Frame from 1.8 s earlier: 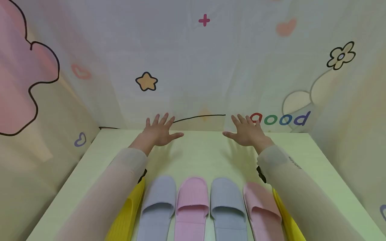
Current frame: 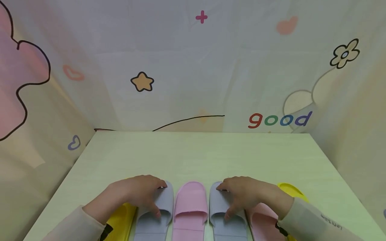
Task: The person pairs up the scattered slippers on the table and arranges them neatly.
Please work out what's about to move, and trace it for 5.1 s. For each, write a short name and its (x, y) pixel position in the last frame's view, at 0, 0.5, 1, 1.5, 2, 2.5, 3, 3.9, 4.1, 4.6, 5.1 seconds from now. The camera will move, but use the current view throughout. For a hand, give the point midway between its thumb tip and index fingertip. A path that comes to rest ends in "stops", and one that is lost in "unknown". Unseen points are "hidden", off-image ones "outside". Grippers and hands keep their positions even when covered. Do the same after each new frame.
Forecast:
gray slipper: (153, 217) (154, 215) (154, 213) (155, 209) (156, 205) (158, 198) (160, 191) (164, 182) (165, 181) (167, 175) (169, 171)
gray slipper: (229, 218) (228, 216) (228, 214) (227, 210) (226, 206) (225, 201) (223, 193) (222, 184) (222, 183) (221, 177) (219, 172)
left hand: (168, 196) (166, 194) (167, 191) (168, 186) (169, 181) (170, 174) (172, 168) (175, 159) (176, 159) (178, 155) (180, 151)
right hand: (221, 198) (221, 196) (221, 191) (219, 187) (219, 183) (218, 177) (218, 171) (217, 163) (217, 163) (215, 157) (214, 153)

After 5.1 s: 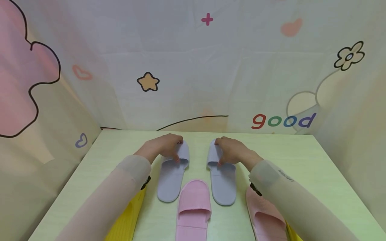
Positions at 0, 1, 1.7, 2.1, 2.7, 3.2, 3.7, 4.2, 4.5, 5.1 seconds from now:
gray slipper: (173, 169) (177, 162) (180, 157) stops
gray slipper: (222, 171) (220, 163) (218, 157) (218, 156) stops
left hand: (184, 150) (187, 143) (188, 139) (189, 138) (189, 136) (189, 140) (185, 148) stops
right hand: (217, 152) (216, 145) (214, 140) (214, 139) (213, 138) (215, 141) (217, 149) (216, 149) stops

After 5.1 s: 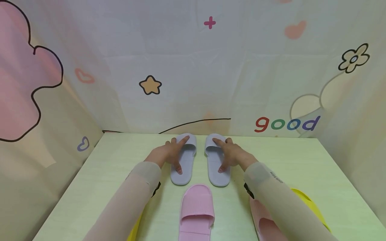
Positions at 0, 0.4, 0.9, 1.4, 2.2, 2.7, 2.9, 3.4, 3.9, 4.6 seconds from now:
left hand: (189, 151) (189, 151) (190, 151) (193, 151) (192, 151) (195, 153) (197, 154) (204, 162) (206, 174) (206, 196)
right hand: (216, 152) (215, 152) (213, 152) (213, 152) (214, 152) (214, 152) (217, 152) (229, 160) (241, 174) (258, 200)

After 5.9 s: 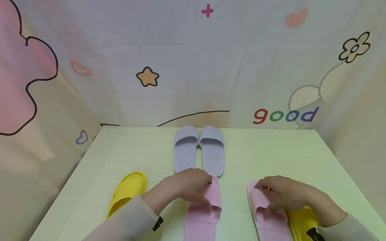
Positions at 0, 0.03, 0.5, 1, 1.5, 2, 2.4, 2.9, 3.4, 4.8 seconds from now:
pink slipper: (203, 212) (204, 212) (215, 211) (224, 211) (231, 210) (235, 207) (237, 203) (238, 195) (238, 187) (241, 175)
pink slipper: (268, 215) (268, 215) (269, 213) (271, 213) (272, 212) (272, 209) (273, 205) (272, 199) (270, 192) (272, 179)
left hand: (210, 194) (210, 194) (221, 192) (229, 190) (236, 188) (239, 186) (242, 182) (243, 174) (243, 168) (246, 158)
right hand: (257, 196) (257, 196) (256, 194) (259, 194) (260, 193) (260, 189) (260, 184) (260, 177) (258, 170) (258, 159)

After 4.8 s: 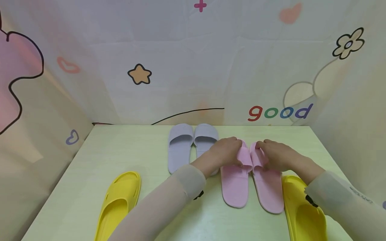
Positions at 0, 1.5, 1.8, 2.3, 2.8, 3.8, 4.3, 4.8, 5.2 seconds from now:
pink slipper: (236, 173) (236, 152) (235, 151) (234, 148) stops
pink slipper: (267, 177) (265, 156) (264, 153) (261, 150) stops
left hand: (241, 156) (241, 138) (240, 137) (238, 136) (236, 135) (237, 133) (229, 134) (215, 138) (200, 146)
right hand: (253, 157) (253, 141) (252, 138) (249, 135) (248, 133) (248, 131) (250, 131) (251, 141) (252, 148)

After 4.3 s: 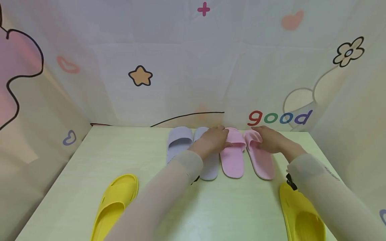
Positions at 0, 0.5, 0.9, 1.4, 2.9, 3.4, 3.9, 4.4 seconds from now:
yellow slipper: (302, 217) (302, 217) (302, 217) (302, 217) (302, 214) (299, 213) (296, 212) (294, 212)
left hand: (229, 137) (215, 142) (200, 149) (169, 162) (135, 187) stops
right hand: (250, 135) (251, 145) (252, 153) (263, 163) (285, 192) (283, 192) (281, 191) (280, 192)

